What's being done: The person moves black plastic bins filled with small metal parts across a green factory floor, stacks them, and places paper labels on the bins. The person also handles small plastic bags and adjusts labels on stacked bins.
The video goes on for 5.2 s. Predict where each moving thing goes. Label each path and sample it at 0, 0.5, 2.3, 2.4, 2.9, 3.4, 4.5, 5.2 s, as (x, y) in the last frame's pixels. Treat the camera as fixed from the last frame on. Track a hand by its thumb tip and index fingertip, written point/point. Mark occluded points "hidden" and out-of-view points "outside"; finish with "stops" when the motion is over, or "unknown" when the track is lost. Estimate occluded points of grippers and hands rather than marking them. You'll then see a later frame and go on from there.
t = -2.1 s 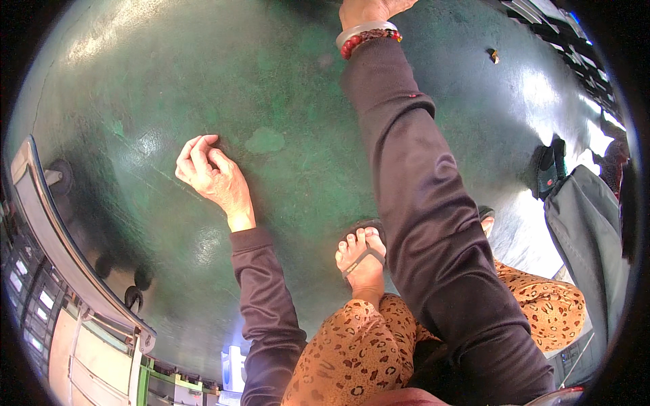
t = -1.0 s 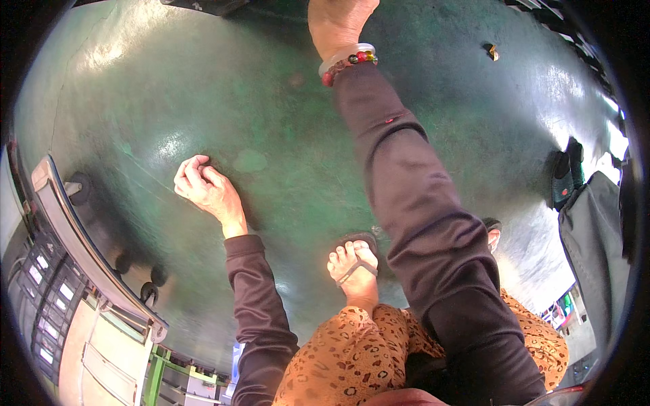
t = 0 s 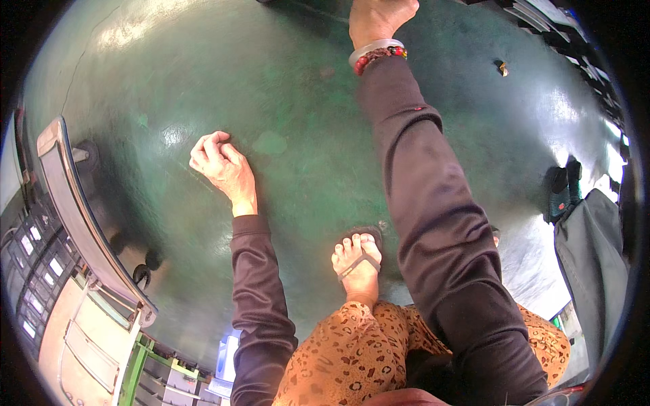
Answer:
white paper label: hidden hidden (412, 64) (416, 59) (450, 65) (496, 63) (510, 71) (509, 77)
left hand: (222, 146)/(225, 138) (223, 143)/(228, 134) (379, 44)/(378, 38) (380, 42)/(379, 37) (415, 35)/(412, 32) outside outside outside
right hand: outside outside (447, 65)/(446, 32) (452, 65)/(449, 31) (490, 79)/(485, 38) (530, 84)/(523, 50) (540, 92)/(533, 63) (538, 99)/(533, 71)

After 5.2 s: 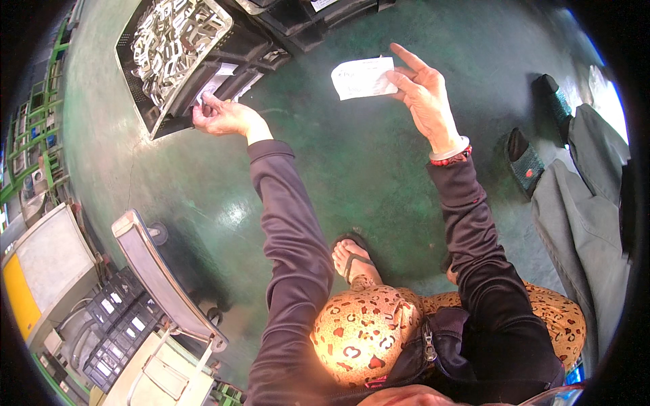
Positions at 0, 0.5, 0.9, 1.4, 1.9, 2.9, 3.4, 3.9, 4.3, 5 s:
white paper label: (364, 78) (371, 81) (373, 83) (379, 81) stops
left hand: (208, 93)/(199, 105) (213, 93)/(205, 101) (211, 92)/(199, 105) (200, 101)/(203, 102) (205, 94)/(196, 106) (198, 100)/(202, 100) (198, 102)/(197, 104) (200, 105)/(202, 102) (199, 106)/(198, 107) (192, 105)/(192, 107)
right hand: (390, 74)/(392, 48) (397, 78)/(401, 53) (398, 80)/(401, 55) (405, 80)/(408, 56) (405, 79)/(409, 57) (400, 84)/(406, 62) stops

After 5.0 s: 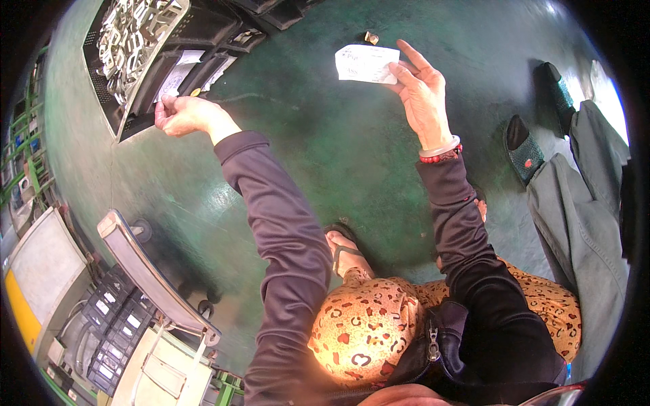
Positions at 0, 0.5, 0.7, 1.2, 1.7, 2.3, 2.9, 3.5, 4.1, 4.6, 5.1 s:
white paper label: (367, 64) (366, 63) (366, 65) (368, 66) (358, 62) (374, 67) (351, 78) (295, 106) (262, 126) (235, 117) outside
white paper label stamped PASS: (178, 74) (178, 74) (178, 74) (180, 74) (181, 75) (167, 90) (191, 82) (244, 182) (181, 186) (197, 146) hidden
left hand: (166, 97)/(166, 100) (170, 97)/(163, 104) (166, 91)/(160, 103) (164, 93)/(163, 101) (179, 91)/(176, 96) (174, 78)/(159, 103) (207, 87)/(205, 96) (245, 169)/(236, 148) (184, 168)/(188, 166) (216, 126)/(210, 136) outside
right hand: (394, 65)/(399, 43) (392, 64)/(398, 42) (393, 66)/(397, 45) (395, 67)/(398, 47) (387, 63)/(385, 43) (398, 70)/(400, 47) (374, 75)/(379, 49) (315, 94)/(310, 70) (270, 121)/(274, 84) (218, 123)/(226, 74) (532, 33)/outside

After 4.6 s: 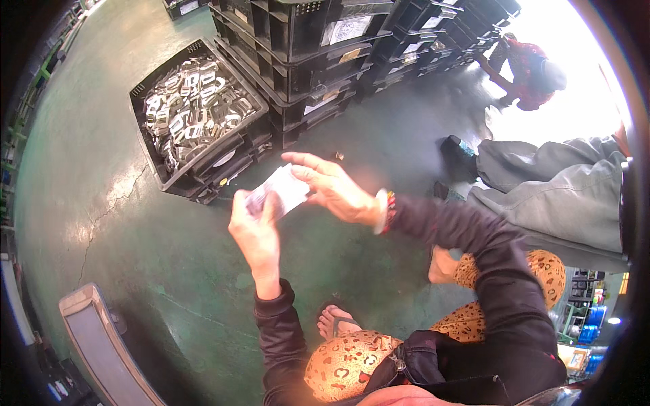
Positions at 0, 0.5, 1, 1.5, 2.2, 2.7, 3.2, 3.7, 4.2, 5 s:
white paper label: (291, 185) (403, 117) (497, 124) (510, 106) (481, 92) (426, 80) (401, 93) (415, 91) (420, 89) (426, 90)
left hand: (273, 192)/(263, 201) (390, 104)/(374, 93) (366, 47)/(363, 37) (332, 57)/(350, 21) (333, 38)/(336, 32) (321, 35)/(318, 38) (331, 35)/(325, 37) (330, 30)/(329, 39) (347, 32)/(344, 22) (350, 31)/(350, 28)
right hand: (294, 179)/(284, 159) (427, 120)/(410, 110) (498, 133)/(492, 123) (510, 119)/(505, 106) (488, 99)/(482, 87) (435, 85)/(428, 80) (409, 96)/(400, 91) (422, 96)/(412, 82) (427, 95)/(417, 79) (432, 94)/(423, 79)

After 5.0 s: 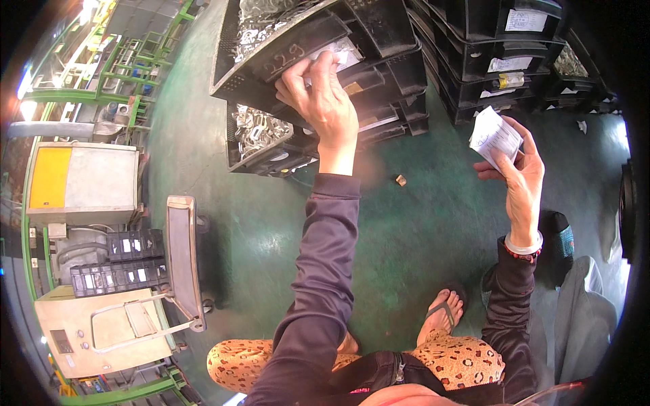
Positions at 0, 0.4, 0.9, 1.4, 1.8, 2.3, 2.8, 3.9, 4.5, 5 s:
white paper label: (496, 138) (499, 139) (503, 138) (508, 142) (512, 146) (522, 150) (530, 145) (501, 152) (426, 197) (417, 197)
white paper label with round stamp: (337, 56) (339, 54) (349, 59) hidden hidden hidden (329, 78) (315, 165) (400, 201) (396, 202)
left hand: (340, 60)/(339, 56) (342, 63)/(340, 61) (330, 63)/(340, 56) (338, 67)/(349, 52) (326, 61)/(337, 55) (323, 72)/(332, 64) (312, 89)/(326, 88) (292, 153)/(308, 147) (396, 200)/(398, 190) (397, 201)/(389, 189)
right hand: (498, 148)/(501, 119) (501, 150)/(505, 121) (503, 148)/(508, 119) (510, 153)/(513, 124) (513, 154)/(523, 122) (523, 158)/(531, 125) (531, 157)/(537, 125) (503, 165)/(511, 136) (435, 206)/(433, 187) (419, 205)/(416, 194)

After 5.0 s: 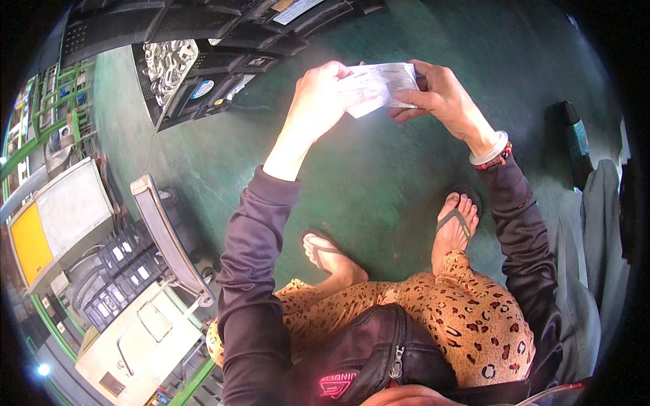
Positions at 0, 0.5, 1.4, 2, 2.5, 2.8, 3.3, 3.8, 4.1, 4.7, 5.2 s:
white paper label: (391, 81) (387, 88) (381, 75) (370, 69) (334, 73) (323, 62) (170, 113) hidden hidden hidden hidden
left hand: (366, 92)/(350, 80) (371, 105)/(352, 76) (353, 84)/(336, 62) (343, 80)/(328, 62) (306, 77)/(292, 70) (295, 67)/(285, 60) (153, 106)/(165, 92) (128, 123)/(138, 124) (148, 103)/(146, 101) (159, 65)/(152, 63) (165, 65)/(159, 68)
right hand: (397, 90)/(389, 79) (389, 92)/(383, 84) (401, 74)/(383, 68) (391, 68)/(372, 65) (351, 67)/(336, 66) (341, 59)/(327, 56) (168, 130)/(196, 86) unknown

